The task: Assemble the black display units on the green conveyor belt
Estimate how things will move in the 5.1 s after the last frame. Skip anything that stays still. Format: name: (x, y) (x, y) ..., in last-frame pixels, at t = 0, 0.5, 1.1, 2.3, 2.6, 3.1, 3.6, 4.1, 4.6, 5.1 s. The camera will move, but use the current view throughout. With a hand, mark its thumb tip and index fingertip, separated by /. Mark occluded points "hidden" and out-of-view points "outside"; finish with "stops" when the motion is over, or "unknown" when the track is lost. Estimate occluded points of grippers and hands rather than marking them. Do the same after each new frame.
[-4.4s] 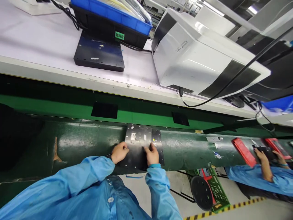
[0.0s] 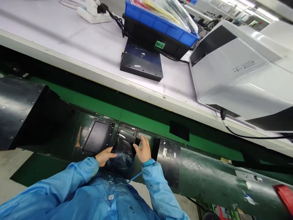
black fixture case with yellow sticker: (114, 141) (114, 141) (114, 141) (114, 141) (114, 141) (114, 141) (111, 142) (105, 143) (119, 147) (121, 148)
black glass display panel: (123, 156) (126, 144) (125, 143) (124, 148) (125, 145) (125, 145) (123, 145) (123, 145) hidden hidden
left hand: (118, 156)/(121, 151) (125, 143)/(124, 143) (113, 154)/(111, 148) (124, 128)/(120, 129) (116, 147)/(113, 145) (112, 157)/(110, 153) (100, 144)/(96, 142) (88, 140)/(86, 140) (110, 147)/(110, 145) (112, 147)/(110, 148)
right hand: (134, 145)/(138, 137) (126, 161)/(124, 149) (123, 159)/(126, 146) (135, 134)/(138, 136) (131, 151)/(134, 150) (127, 163)/(131, 165) unknown

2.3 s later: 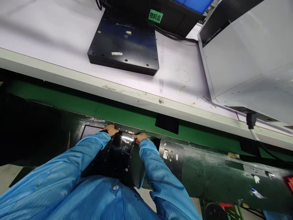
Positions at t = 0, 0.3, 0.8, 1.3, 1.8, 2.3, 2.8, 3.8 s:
black fixture case with yellow sticker: (109, 151) (109, 151) (109, 151) (102, 151) (94, 154) (111, 155) (114, 156) (170, 171)
left hand: (118, 130)/(114, 131) (111, 152)/(108, 149) (107, 163)/(104, 160) (92, 151)/(88, 149) (75, 150)/(74, 150) (104, 153)/(104, 150) (105, 154)/(104, 154) (93, 159)/(95, 154)
right hand: (131, 135)/(135, 138) (128, 155)/(132, 153) (124, 168)/(128, 170) unknown

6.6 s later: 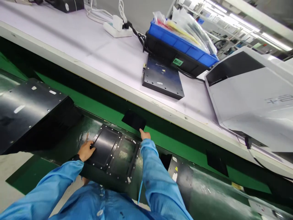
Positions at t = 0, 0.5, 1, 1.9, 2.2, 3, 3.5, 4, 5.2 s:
plain black fixture case: (114, 154) (113, 154) (119, 154) (119, 154) (119, 154) (119, 154) (119, 154) (119, 154) (113, 161)
black glass display panel: (134, 120) (137, 118) (132, 187) (127, 157) (127, 156) (126, 160) (126, 160) stops
left hand: (94, 148)/(93, 144) (91, 147)/(91, 145) (120, 186)/(126, 177) (121, 158)/(118, 156) (110, 168)/(109, 161) (125, 140)/(121, 139) (124, 140)/(120, 139) (110, 171)/(106, 170) (90, 148)/(88, 148)
right hand: (140, 131)/(144, 134) (142, 122)/(145, 121) (143, 181)/(141, 176) (122, 180)/(124, 161) (119, 173)/(123, 159) (136, 147)/(139, 151) (136, 146)/(139, 150) unknown

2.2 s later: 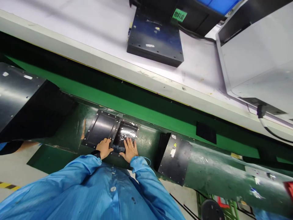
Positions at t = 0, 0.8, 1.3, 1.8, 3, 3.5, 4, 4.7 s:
plain black fixture case: (114, 133) (114, 133) (114, 133) (114, 133) (110, 140) (124, 147) (132, 150) (181, 161)
left hand: (111, 149)/(110, 143) (123, 123)/(119, 123) (123, 123)/(119, 123) (111, 151)/(108, 151) (89, 133)/(87, 133) unknown
right hand: (120, 153)/(123, 140) (135, 128)/(139, 132) (135, 128)/(139, 131) unknown

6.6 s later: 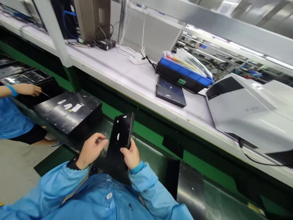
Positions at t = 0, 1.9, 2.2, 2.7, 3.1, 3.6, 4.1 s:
black fixture case with white labels: (121, 141) (128, 152) stops
black glass display panel: (173, 144) (183, 139) (182, 173) (160, 173) (150, 166) (146, 158) (147, 158)
right hand: (121, 147)/(123, 136) (176, 144)/(176, 141) (165, 169)/(164, 164) (150, 165)/(156, 157) (131, 189)/(135, 169) (136, 183)/(137, 167) (136, 180)/(138, 165)

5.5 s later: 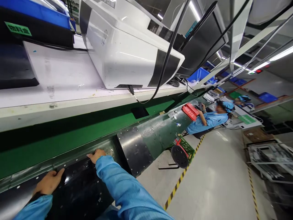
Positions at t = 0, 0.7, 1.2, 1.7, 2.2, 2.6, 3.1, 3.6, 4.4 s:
black fixture case with white labels: (57, 193) (57, 193) (57, 193) (57, 193) (57, 193) (57, 193) (53, 202) (51, 207) (73, 196)
right hand: (87, 155)/(94, 154) (87, 162)/(93, 156) (87, 162)/(94, 156) (89, 165)/(95, 160) (96, 203)/(101, 196) (96, 203)/(101, 196) (94, 199)/(99, 185) (85, 195)/(90, 186) (85, 182)/(87, 177)

